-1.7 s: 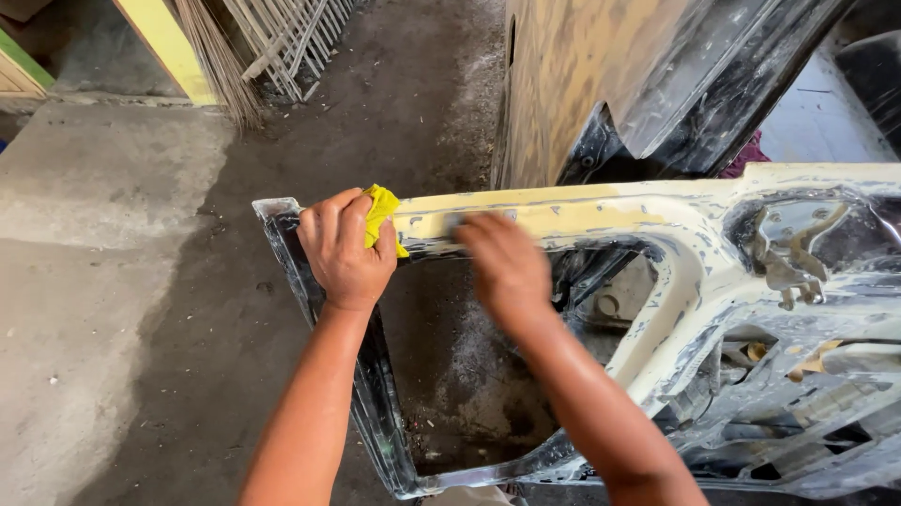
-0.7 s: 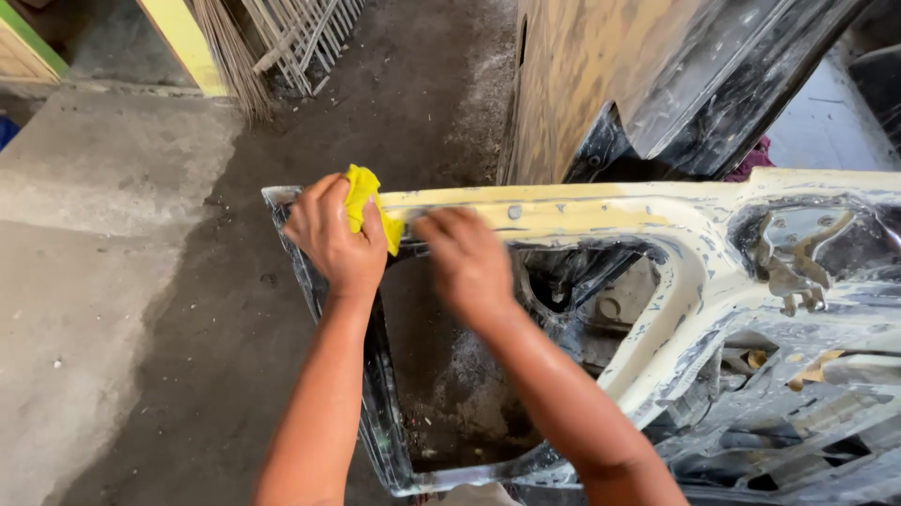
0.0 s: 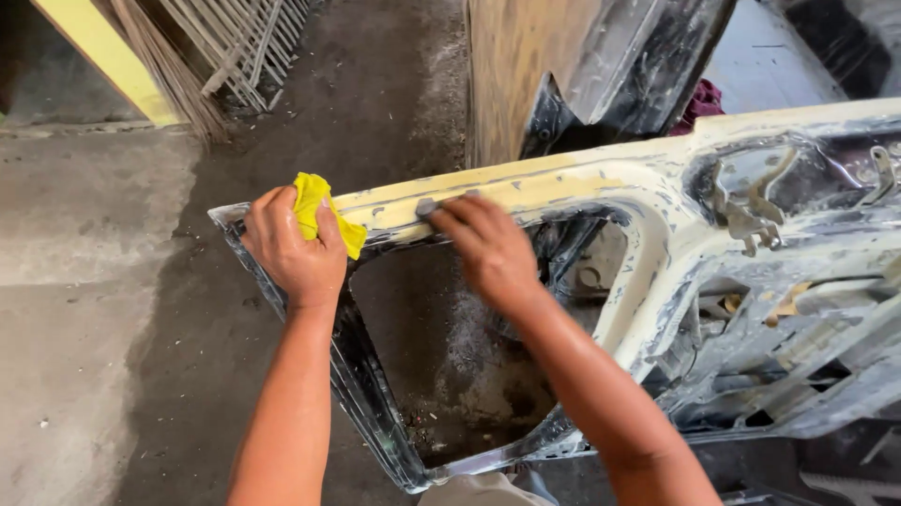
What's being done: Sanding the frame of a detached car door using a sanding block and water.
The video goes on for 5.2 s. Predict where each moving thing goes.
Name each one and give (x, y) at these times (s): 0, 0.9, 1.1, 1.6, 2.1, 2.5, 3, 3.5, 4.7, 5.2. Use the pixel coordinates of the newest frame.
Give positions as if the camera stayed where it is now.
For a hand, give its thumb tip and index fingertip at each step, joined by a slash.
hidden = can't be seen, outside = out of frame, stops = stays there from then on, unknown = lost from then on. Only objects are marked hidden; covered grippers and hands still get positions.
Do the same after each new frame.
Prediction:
yellow cloth: (318, 209) (400, 200) (399, 197) (398, 196) (520, 172) (383, 208) (378, 206) stops
dark gray sanding block: (429, 211) (465, 201) (513, 189) (525, 196) (593, 177) (498, 180) (488, 181) (466, 180) (484, 177) (476, 175)
left hand: (325, 201)/(298, 189) (401, 204)/(387, 184) (403, 202)/(386, 182) (402, 201)/(385, 180) (509, 185)/(515, 164) (384, 206)/(369, 188) (380, 207)/(364, 189) stops
right hand: (469, 234)/(437, 207) (493, 230)/(469, 198) (541, 217)/(521, 189) (548, 211)/(527, 191) (600, 192)/(600, 172) (509, 182)/(497, 161) (495, 173)/(487, 156) (477, 174)/(466, 159) (493, 177)/(483, 159) (485, 175)/(475, 157)

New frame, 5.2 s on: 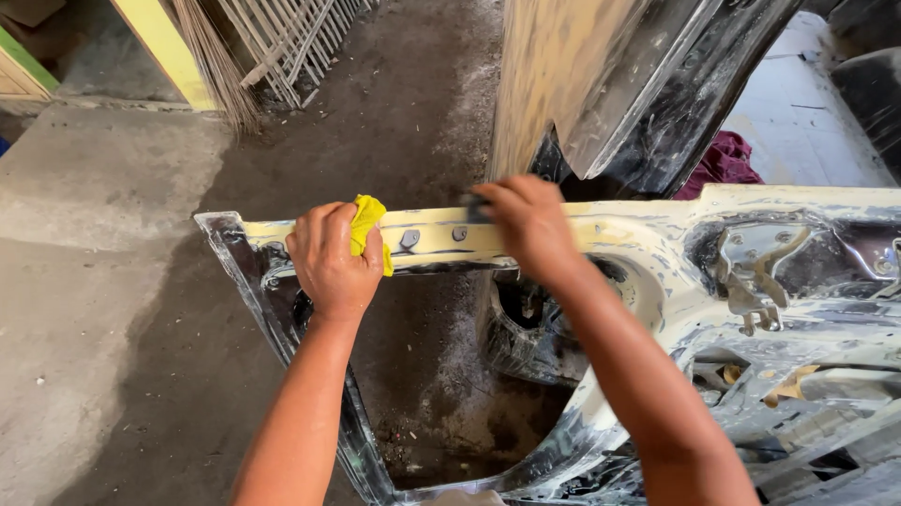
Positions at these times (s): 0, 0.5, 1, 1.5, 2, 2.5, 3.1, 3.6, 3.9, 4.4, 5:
yellow cloth: (369, 225) (367, 224) (369, 225) (368, 225) (368, 226) (368, 225) (366, 226) (366, 226) (366, 229) (580, 202) (449, 218)
dark gray sanding block: (477, 208) (481, 208) (470, 211) (477, 216) (492, 215) (489, 215) (537, 215) (529, 213) (430, 221) (609, 219) (478, 239)
left hand: (373, 226)/(355, 208) (372, 225)/(356, 206) (374, 226)/(356, 209) (372, 226)/(355, 209) (373, 224)/(353, 207) (372, 224)/(354, 207) (372, 227)/(355, 208) (371, 226)/(353, 205) (372, 229)/(352, 210) (564, 218)/(567, 203) (444, 230)/(436, 206)
right hand: (486, 208)/(478, 189) (487, 206)/(476, 191) (475, 214)/(468, 193) (486, 219)/(479, 198) (504, 219)/(496, 198) (503, 216)/(491, 196) (538, 215)/(532, 195) (531, 216)/(524, 198) (445, 221)/(432, 199) (614, 227)/(616, 210) (510, 265)/(488, 246)

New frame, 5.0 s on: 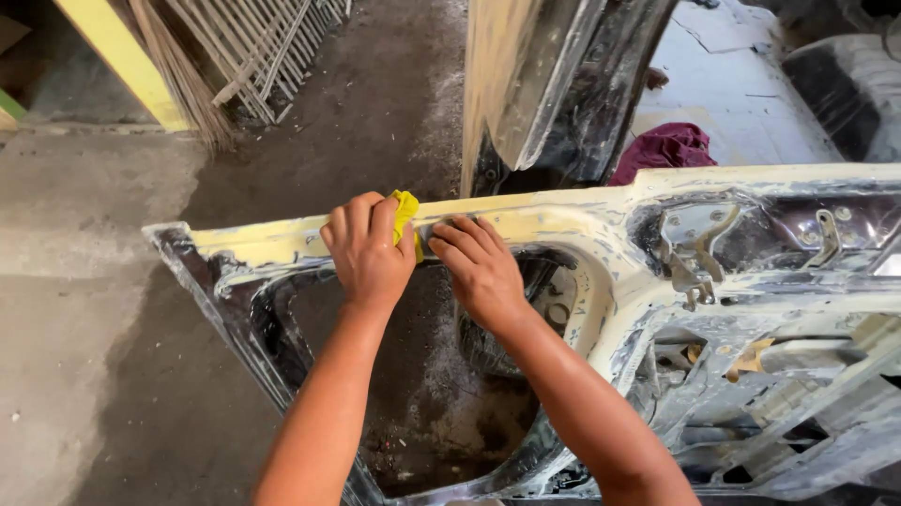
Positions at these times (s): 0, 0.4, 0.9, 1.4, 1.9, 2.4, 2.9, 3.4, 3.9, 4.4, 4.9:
yellow cloth: (404, 216) (413, 217) (474, 209) (573, 205) (401, 225) (398, 224) (397, 224) (396, 223) (393, 228) (427, 215) (424, 213)
dark gray sanding block: (434, 235) (464, 228) (558, 226) (614, 228) (469, 234) (489, 230) (465, 231) (493, 226) (497, 234) (515, 226) (546, 222)
left hand: (401, 228)/(389, 205) (415, 222)/(405, 206) (474, 224)/(464, 201) (551, 216)/(560, 208) (405, 226)/(391, 212) (404, 221)/(387, 210) (403, 223)/(388, 211) (402, 221)/(387, 210) (399, 225)/(383, 215) (432, 210)/(418, 201) (429, 210)/(416, 201)
right hand: (467, 259)/(443, 241) (483, 246)/(469, 225) (564, 241)/(567, 226) (621, 240)/(629, 228) (490, 259)/(472, 237) (512, 250)/(492, 233) (490, 256)/(468, 234) (516, 245)/(492, 226) (522, 253)/(497, 237) (536, 245)/(517, 225) (562, 245)/(552, 220)

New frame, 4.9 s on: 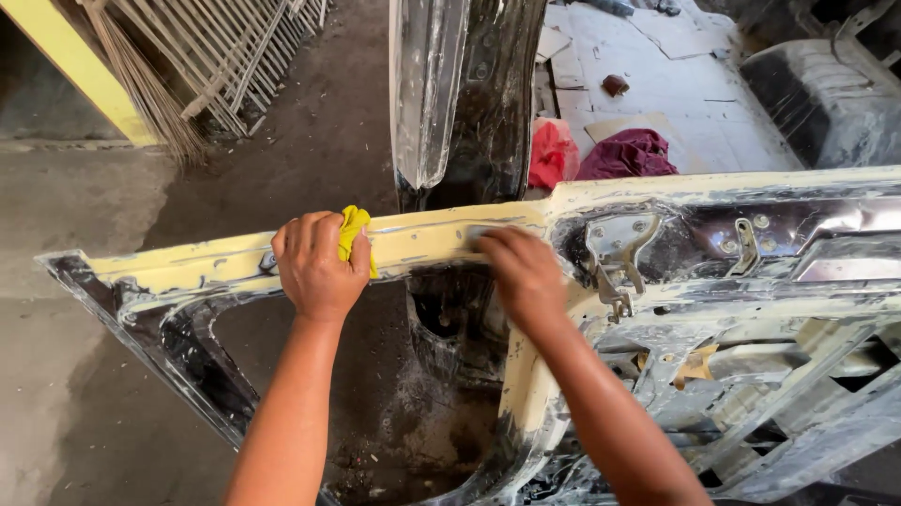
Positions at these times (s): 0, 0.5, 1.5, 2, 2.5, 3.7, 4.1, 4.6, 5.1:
yellow cloth: (353, 233) (404, 233) (395, 235) (394, 236) (394, 235) (395, 238) (395, 240) (397, 237) (375, 240)
dark gray sanding block: (477, 239) (532, 233) (495, 221) (485, 219) (476, 217) (470, 243) (495, 249) (460, 220) (466, 223)
left hand: (360, 229)/(344, 222) (404, 240)/(395, 222) (396, 236)/(384, 222) (397, 238)/(384, 224) (397, 236)/(383, 223) (397, 239)/(383, 224) (397, 239)/(385, 227) (399, 242)/(386, 225) (378, 247)/(365, 226)
right hand: (495, 261)/(482, 237) (545, 241)/(542, 220) (520, 227)/(497, 198) (506, 226)/(485, 195) (499, 228)/(477, 194) (472, 269)/(467, 252) (491, 261)/(503, 239) (468, 232)/(467, 213) (480, 238)/(478, 221)

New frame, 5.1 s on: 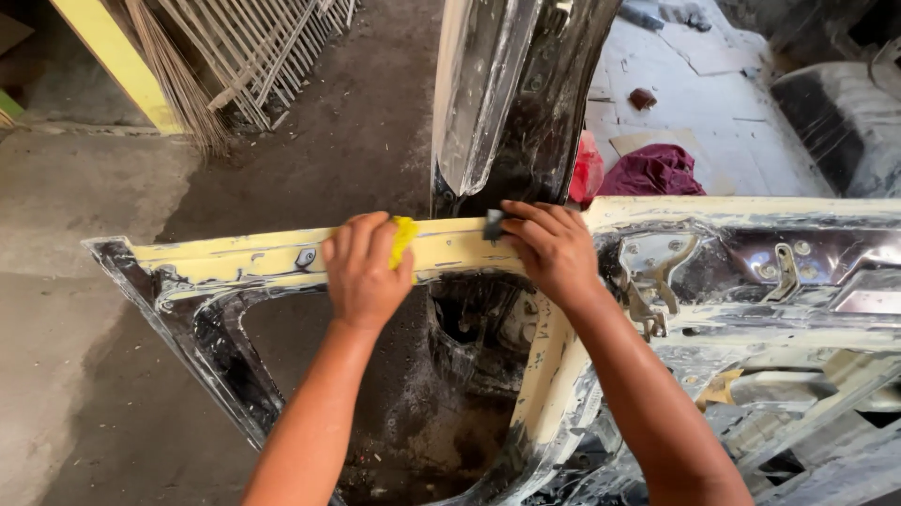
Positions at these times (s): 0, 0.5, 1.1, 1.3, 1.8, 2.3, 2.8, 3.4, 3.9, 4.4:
yellow cloth: (403, 239) (375, 241) (374, 240) (376, 239) (377, 240) (357, 243) (354, 242) (491, 242) (354, 246) (452, 239)
dark gray sanding block: (494, 225) (489, 225) (497, 223) (405, 223) (396, 230) (394, 228) (418, 226) (502, 220) (451, 226) (556, 244)
left hand: (405, 246)/(393, 225) (379, 238)/(363, 227) (378, 236)/(363, 225) (380, 237)/(364, 225) (378, 241)/(365, 226) (357, 240)/(344, 228) (359, 240)/(343, 227) (477, 246)/(474, 238) (357, 243)/(342, 231) (436, 249)/(444, 230)
right hand: (508, 241)/(507, 224) (503, 237)/(500, 224) (509, 237)/(511, 223) (424, 236)/(419, 221) (413, 243)/(407, 227) (414, 238)/(409, 225) (437, 235)/(436, 225) (515, 239)/(511, 222) (455, 243)/(455, 230) (558, 245)/(569, 234)

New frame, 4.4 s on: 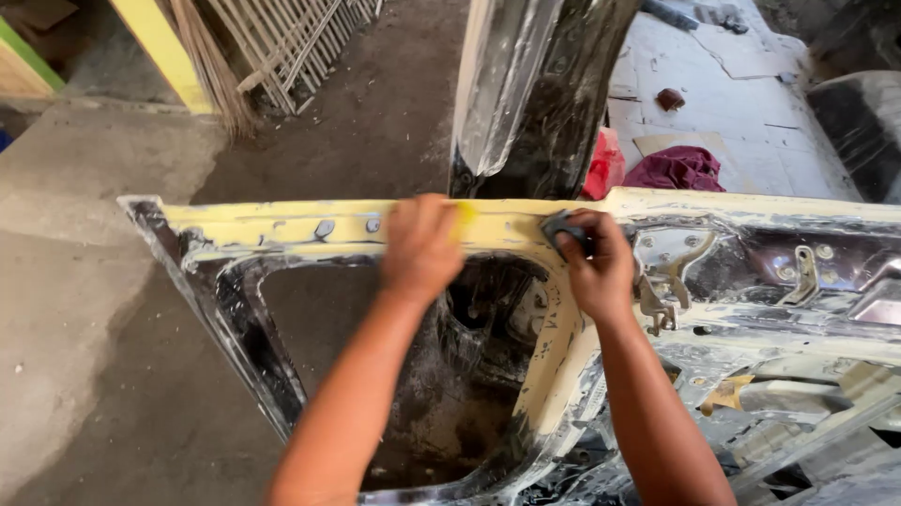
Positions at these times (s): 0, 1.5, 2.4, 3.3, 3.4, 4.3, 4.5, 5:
yellow cloth: (460, 219) (216, 242) (195, 241) (262, 237) (207, 251) (203, 260) stops
dark gray sanding block: (563, 232) (355, 231) (298, 233) (343, 222) (301, 219) (233, 223) (175, 217) (184, 213)
left hand: (444, 228)/(453, 210) (224, 226)/(213, 221) (189, 228)/(197, 224) (272, 239)/(249, 219) (215, 241)/(190, 233) (209, 248)/(186, 242) stops
right hand: (565, 232)/(576, 223) (366, 249)/(355, 228) (325, 264)/(293, 234) (353, 219)/(345, 196) (311, 218)/(298, 194) (247, 226)/(233, 200) (190, 222)/(172, 196) (195, 221)/(185, 196)

